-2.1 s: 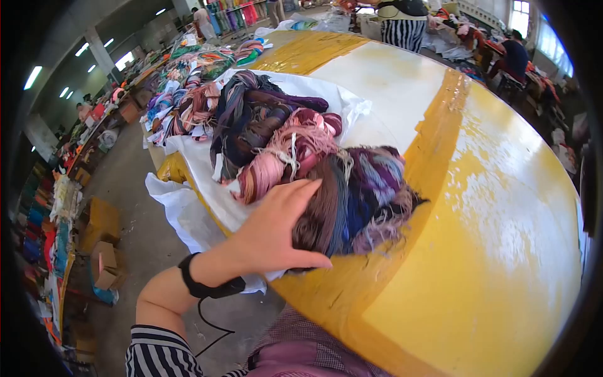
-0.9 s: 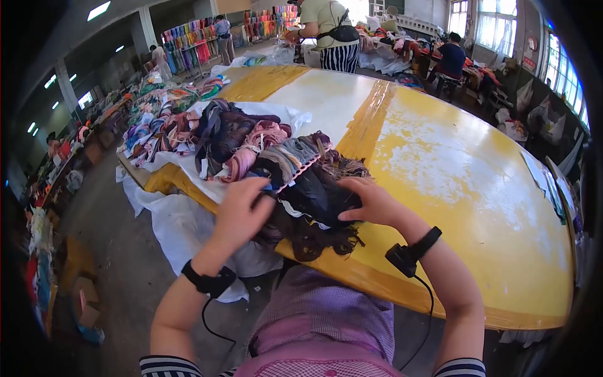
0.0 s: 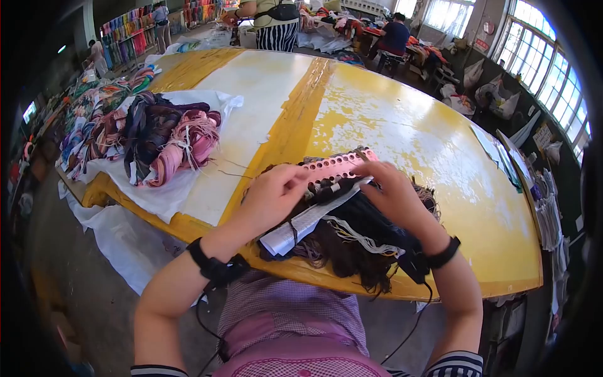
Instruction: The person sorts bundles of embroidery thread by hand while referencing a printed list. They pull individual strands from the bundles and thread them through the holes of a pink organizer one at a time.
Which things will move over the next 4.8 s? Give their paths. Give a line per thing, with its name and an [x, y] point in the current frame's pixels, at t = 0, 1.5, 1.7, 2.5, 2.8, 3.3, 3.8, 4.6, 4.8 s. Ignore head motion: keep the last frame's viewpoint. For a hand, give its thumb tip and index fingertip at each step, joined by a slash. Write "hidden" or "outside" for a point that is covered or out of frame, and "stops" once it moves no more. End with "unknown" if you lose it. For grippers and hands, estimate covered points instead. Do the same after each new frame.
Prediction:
pink organizer with brown and grey threads: [334, 170] [384, 96] [403, 67] [489, 110] [410, 183] [398, 207] stops
black thread skein: [372, 226] [368, 190] [366, 163] [295, 190] [316, 189] [298, 192] [287, 190] stops
printed color list sheet: [306, 222] [335, 146] [335, 113] [212, 164] [268, 201] [326, 222] [358, 237] [322, 256] [305, 251]
left hand: [307, 190]/[308, 177] [309, 154]/[343, 147] [330, 115]/[365, 112] [220, 178]/[221, 162] [268, 203]/[268, 189] [321, 225]/[315, 216] [269, 183]/[264, 172] [308, 267]/[316, 245] [308, 276]/[314, 250]
right hand: [367, 189]/[361, 174] [428, 125]/[430, 105] [453, 101]/[450, 83] [528, 103]/[527, 117] [428, 203]/[434, 203] [329, 241]/[339, 224] [356, 247]/[349, 240] [319, 267]/[305, 264] [315, 270]/[301, 264]

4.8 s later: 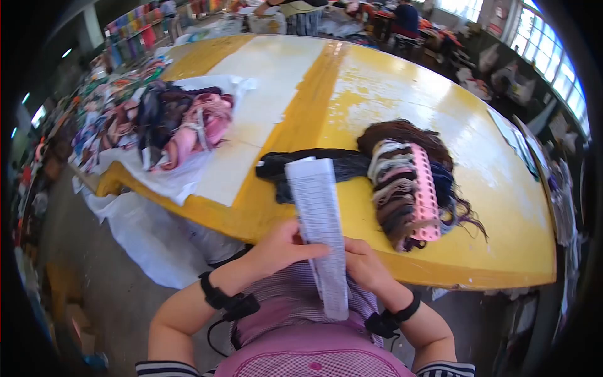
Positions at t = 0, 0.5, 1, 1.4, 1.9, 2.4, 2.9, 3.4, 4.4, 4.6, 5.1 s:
printed color list sheet: [320, 231] [324, 213] [320, 223] [318, 225] [314, 223] [312, 217] [306, 215] [262, 195] [250, 215] [244, 219] [194, 229]
left hand: [323, 256]/[330, 230] [292, 216]/[290, 197] [280, 218]/[279, 209] [269, 212]/[270, 209] [264, 207]/[262, 192] [265, 215]/[258, 189] [260, 212]/[251, 187] [290, 254]/[265, 187] [199, 218]/[210, 197] [201, 205]/[211, 194] [187, 204]/[193, 196]
right hand: [330, 251]/[316, 244] [365, 225]/[355, 230] [369, 225]/[363, 236] [366, 225]/[360, 236] [362, 227]/[378, 196] [337, 258]/[352, 204] [335, 252]/[351, 199] [296, 277]/[338, 192] [306, 244]/[335, 183] [303, 247]/[330, 186] [315, 227]/[316, 191]

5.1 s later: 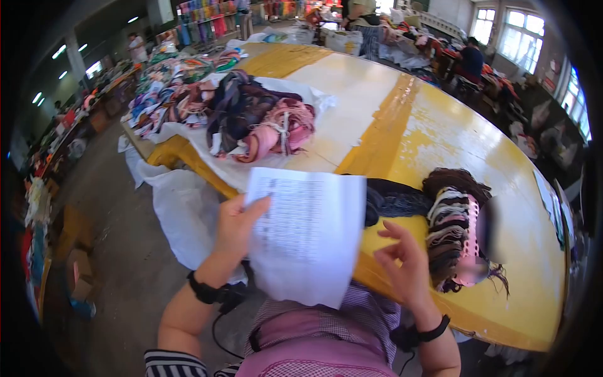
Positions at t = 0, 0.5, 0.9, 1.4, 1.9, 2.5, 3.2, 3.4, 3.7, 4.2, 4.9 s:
pink organizer with brown and grey threads: [460, 231] [460, 231] [460, 231] [460, 231] [460, 231] [460, 231] [460, 231] [460, 231] [462, 239] [415, 228] [443, 240]
pink organizer with blue and dark threads: hidden hidden hidden hidden hidden hidden hidden hidden hidden [451, 237] [461, 248]
black thread skein: [391, 200] [380, 197] [364, 200] [472, 124] [437, 180] [399, 226] [548, 288] [530, 288] [522, 282] stops
printed color list sheet: [303, 234] [281, 234] [277, 231] [279, 231] [296, 224] [315, 216] [345, 205] stops
left hand: [267, 202]/[274, 197] [245, 206]/[250, 201] stops
right hand: [383, 253]/[392, 221] [342, 183]/[334, 175] [365, 181]/[368, 174] outside unknown

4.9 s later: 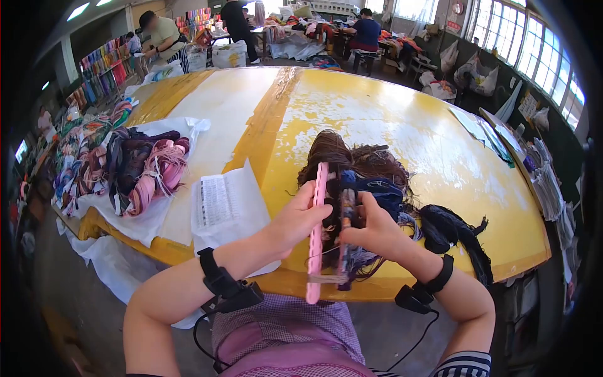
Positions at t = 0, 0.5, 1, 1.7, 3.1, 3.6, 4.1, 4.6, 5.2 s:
pink organizer with brown and grey threads: [318, 226] [306, 215] [311, 217] [299, 181] [275, 171] stops
pink organizer with blue and dark threads: [349, 226] [386, 180] [417, 110] [509, 86] [346, 281] [333, 279] [431, 46] [371, 75] [307, 77]
printed color list sheet: [231, 215] [231, 215] [231, 215] [231, 215] [231, 215] [231, 215] [226, 221] [186, 213] [217, 234]
left hand: [333, 204]/[334, 183] [322, 212]/[305, 185] [316, 213]/[302, 190] [279, 174]/[270, 163] [277, 224]/[279, 207] [243, 216]/[247, 212] [237, 276]/[231, 242] [137, 247]/[145, 232] [203, 232]/[206, 211]
right hand: [339, 233]/[351, 204] [392, 172]/[386, 159] [432, 95]/[429, 90] unknown

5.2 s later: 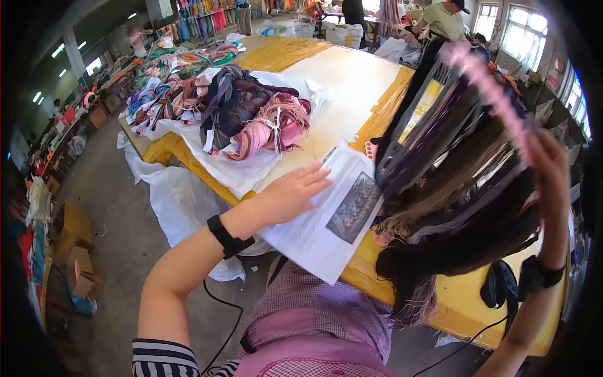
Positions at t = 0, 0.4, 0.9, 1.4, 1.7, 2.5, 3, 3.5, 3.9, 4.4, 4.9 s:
pink organizer with blue and dark threads: [485, 108] [482, 138] [393, 259] [389, 250] [376, 247] [392, 246] [393, 243] [392, 245] [400, 235] [397, 239] [395, 235]
printed color list sheet: [325, 212] [336, 222] [339, 211] stops
left hand: [318, 207]/[333, 188] [333, 245]/[343, 216] [325, 216]/[329, 207] [342, 211]/[343, 223] [340, 202]/[341, 217] [349, 213]/[352, 218] [345, 200]/[356, 212] [354, 215]/[357, 220] [361, 207]/[362, 213] [364, 218]/[361, 224] [377, 217]/[377, 222]
right hand: [531, 141]/[525, 129] [524, 174]/[523, 160] [422, 270]/[424, 267] [422, 279]/[434, 257] [410, 296]/[426, 276] [421, 282]/[419, 275] [421, 282]/[420, 278] [419, 277]/[418, 274] [428, 273]/[428, 268] [424, 272]/[423, 269] [419, 279]/[424, 268]

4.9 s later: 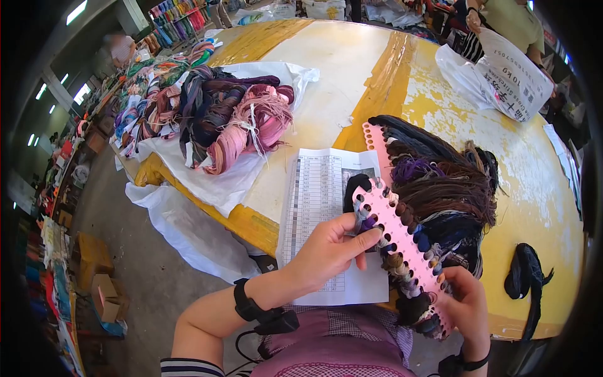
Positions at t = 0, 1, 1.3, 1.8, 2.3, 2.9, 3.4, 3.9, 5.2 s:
pink organizer with blue and dark threads: [403, 247] [409, 248] [410, 248] [408, 228] [409, 241] [415, 243] [412, 241] [416, 239] [414, 230]
left hand: [378, 233]/[380, 236] [378, 234]/[378, 234] [373, 230]/[368, 234] [370, 214]/[365, 215] [384, 230]/[383, 233] [389, 237]/[391, 244] [388, 239]/[389, 245] [384, 235]/[382, 238] [389, 237]/[388, 228]
right hand: [433, 294]/[440, 279] [437, 294]/[439, 277] [436, 291]/[438, 275] [433, 268]/[433, 254] [437, 293]/[439, 268] [447, 292]/[443, 266] [443, 297]/[443, 269] [444, 291]/[444, 262] [442, 287]/[441, 258]

